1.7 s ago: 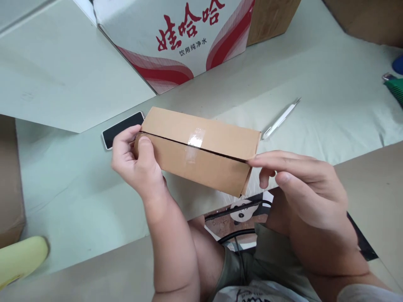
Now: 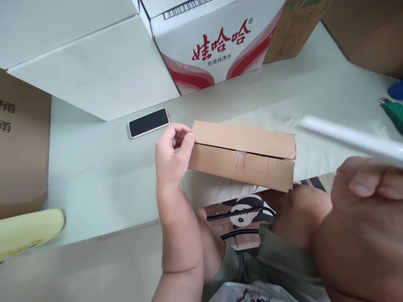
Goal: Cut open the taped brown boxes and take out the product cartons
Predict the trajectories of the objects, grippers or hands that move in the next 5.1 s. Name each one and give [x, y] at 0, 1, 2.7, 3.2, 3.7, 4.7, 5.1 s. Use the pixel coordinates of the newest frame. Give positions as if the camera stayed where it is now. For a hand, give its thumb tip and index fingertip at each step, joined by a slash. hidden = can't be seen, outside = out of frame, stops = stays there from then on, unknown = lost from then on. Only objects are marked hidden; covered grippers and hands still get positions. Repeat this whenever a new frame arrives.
plain brown cardboard box: [241, 156] [241, 160] [242, 160] [240, 160] [235, 160] [236, 168] [236, 169]
white utility knife: hidden [295, 161] [316, 161] [321, 163] [299, 138] [279, 116] [279, 116]
left hand: [190, 134]/[190, 135] [204, 134]/[208, 134] [204, 133]/[210, 134] [206, 133]/[210, 133] [193, 122]/[185, 126] [214, 167]/[213, 158] [220, 171]/[214, 159]

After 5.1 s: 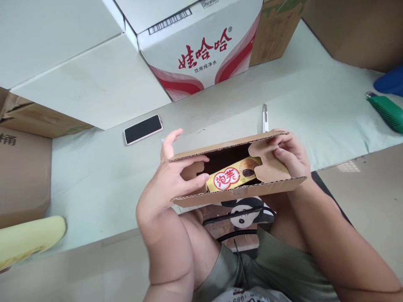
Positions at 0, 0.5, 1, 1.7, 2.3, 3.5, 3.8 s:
plain brown cardboard box: [233, 170] [234, 169] [221, 172] [234, 172] [238, 178] [226, 177] [226, 177]
yellow snack carton: [233, 174] [233, 174] [233, 174] [256, 175] [233, 154] [375, 127] hidden
left hand: [206, 174]/[201, 163] [199, 166]/[187, 171] [175, 153]/[159, 168] [256, 187]/[251, 167] [220, 181]/[226, 157] unknown
right hand: [273, 150]/[269, 149] [272, 152]/[265, 162] unknown

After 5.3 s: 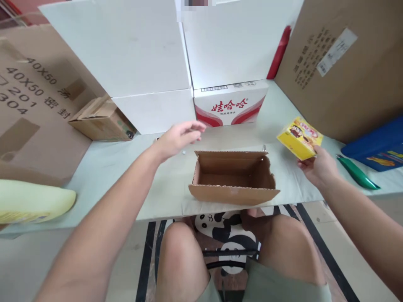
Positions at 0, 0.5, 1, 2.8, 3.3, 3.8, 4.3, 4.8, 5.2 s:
plain brown cardboard box: [233, 178] [237, 171] [233, 156] [295, 115] [280, 109] [266, 104] stops
yellow snack carton: [300, 138] [289, 129] [264, 113] [229, 111] hidden hidden hidden hidden hidden
left hand: [205, 134]/[207, 130] [205, 165]/[207, 161] [197, 154]/[197, 154] [198, 154]/[204, 156] [205, 154]/[208, 157] [198, 153]/[202, 157] [150, 164]/[151, 171] [141, 165]/[139, 172] [136, 166]/[136, 171]
right hand: [306, 144]/[307, 146] [292, 134]/[294, 135] [272, 117]/[277, 113] [284, 134]/[331, 120] unknown

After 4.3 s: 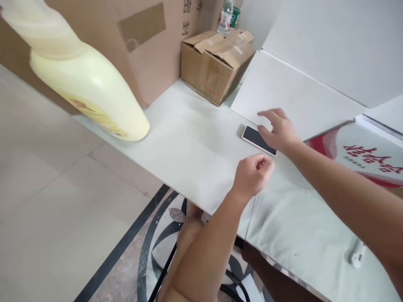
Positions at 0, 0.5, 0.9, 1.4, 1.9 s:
brown cardboard box with green print: [214, 65] [212, 65] [210, 66] [216, 89] [276, 167]
left hand: [272, 163]/[268, 173] [251, 151]/[245, 159] [248, 149]/[248, 158] [216, 134]/[217, 134] [239, 149]/[250, 144]
right hand: [259, 126]/[256, 115] [214, 79]/[210, 67] [215, 77]/[211, 67] [232, 118]/[224, 103] [339, 242]/[342, 232]

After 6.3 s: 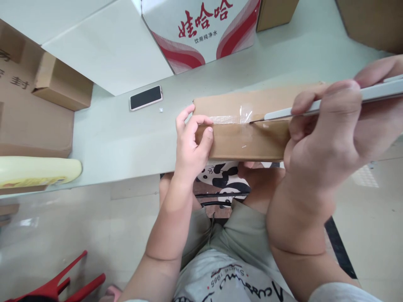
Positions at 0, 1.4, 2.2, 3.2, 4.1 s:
white utility knife: hidden hidden [400, 124] outside [295, 108]
brown cardboard box with green print: [252, 126] [249, 126] [253, 127] [235, 112] [207, 127]
left hand: [213, 129]/[211, 125] [213, 133]/[199, 124] [199, 143]/[188, 139] [199, 135]/[147, 115] [122, 166]/[165, 131]

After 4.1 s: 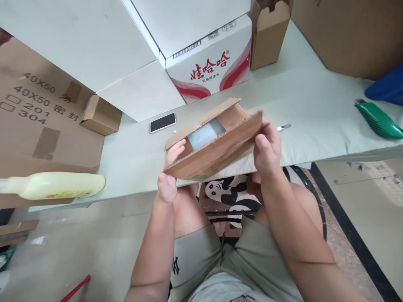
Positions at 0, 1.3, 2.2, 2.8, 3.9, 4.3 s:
brown cardboard box with green print: [214, 144] [210, 124] [162, 162] [152, 165] [153, 168] [160, 169]
light blue product carton: [207, 134] [207, 134] [207, 134] [207, 134] [196, 160] [207, 154]
left hand: [152, 174]/[182, 148] [166, 145]/[169, 146] [124, 174]/[145, 167] [126, 172]/[145, 166] [129, 171]/[146, 165] [135, 166]/[150, 164]
right hand: [258, 133]/[246, 123] [249, 136]/[245, 131] [180, 171]/[195, 173] [169, 171]/[179, 172] [147, 175]/[164, 162] [160, 179]/[176, 159]

